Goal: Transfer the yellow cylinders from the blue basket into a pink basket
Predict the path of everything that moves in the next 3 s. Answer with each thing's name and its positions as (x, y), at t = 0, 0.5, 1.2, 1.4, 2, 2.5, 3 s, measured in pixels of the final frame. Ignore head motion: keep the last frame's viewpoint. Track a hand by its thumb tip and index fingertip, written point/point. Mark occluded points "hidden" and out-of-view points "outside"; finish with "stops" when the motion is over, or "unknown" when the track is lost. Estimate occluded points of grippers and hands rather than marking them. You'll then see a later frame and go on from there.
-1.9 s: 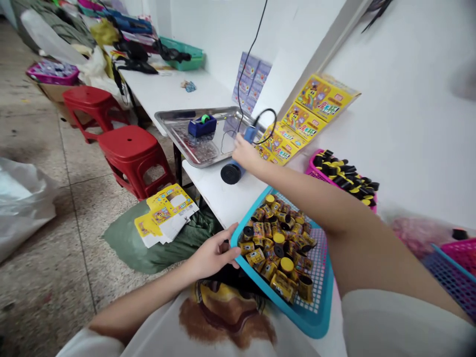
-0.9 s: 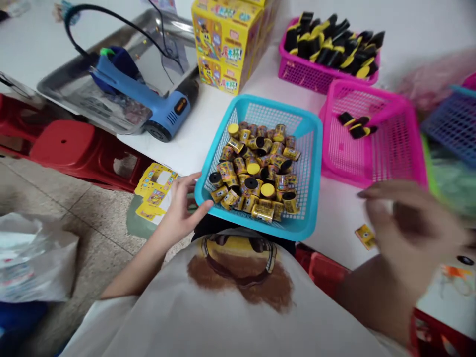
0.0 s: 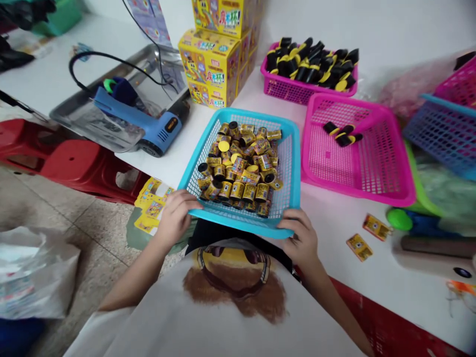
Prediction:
yellow cylinder: hidden hidden hidden (234, 204) (211, 178) (216, 178) hidden
yellow cylinder: hidden hidden hidden (256, 201) (259, 166) (248, 174) hidden
left hand: (190, 207)/(201, 210) (179, 177)/(191, 177) (224, 213)/(225, 200) (242, 213)/(235, 200) (210, 182)/(218, 162) (218, 175)/(223, 164) (171, 167)/(172, 152)
right hand: (279, 227)/(273, 231) (308, 212)/(301, 215) (279, 237)/(272, 230) (258, 209)/(242, 207) (265, 174)/(263, 153) (254, 187)/(250, 168) (293, 158)/(293, 136)

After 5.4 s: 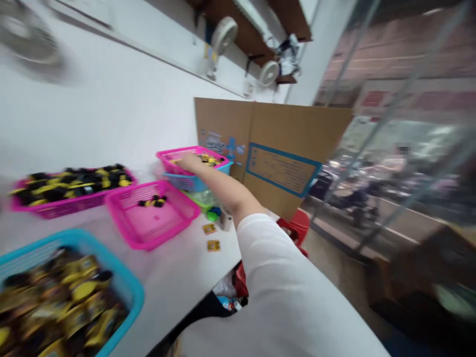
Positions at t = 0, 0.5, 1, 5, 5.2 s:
pink plastic basket: (193, 160) (195, 163) (192, 160) outside outside
right hand: (169, 165)/(174, 159) (163, 175)/(170, 170) (179, 166)/(184, 160) unknown

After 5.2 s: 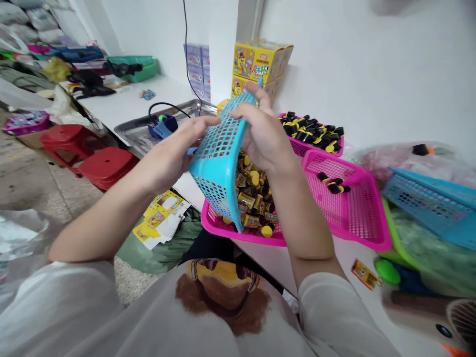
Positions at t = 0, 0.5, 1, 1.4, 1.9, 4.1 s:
light blue plastic basket: (222, 164) (217, 156) (238, 150) (273, 175) (259, 187) (471, 94)
left hand: (208, 124)/(214, 124) (241, 228)/(205, 202) (234, 222)/(220, 199) (261, 244)/(278, 239) (262, 244)/(269, 238) (252, 151)/(259, 148)
right hand: (228, 107)/(245, 84) (220, 101)/(238, 80) (253, 113)/(270, 81) (321, 186)/(325, 159) (298, 196)/(289, 190) (465, 196)/(442, 167)

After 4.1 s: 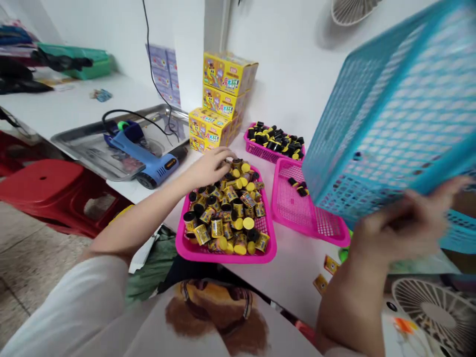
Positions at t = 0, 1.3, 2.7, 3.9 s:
light blue plastic basket: (394, 124) (301, 185) (321, 162) (308, 169)
right hand: (400, 204)/(381, 179) (291, 227)/(283, 222) (292, 229)/(301, 227) (286, 227)/(300, 227)

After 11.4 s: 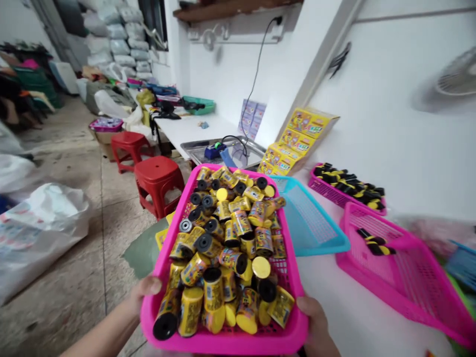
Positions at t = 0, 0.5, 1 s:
pink plastic basket: (225, 260) (178, 247) (155, 200)
pile of yellow cylinders: (225, 253) (180, 238) (155, 194)
right hand: (290, 301)/(263, 268) (248, 249)/(226, 231) (226, 217)/(220, 213)

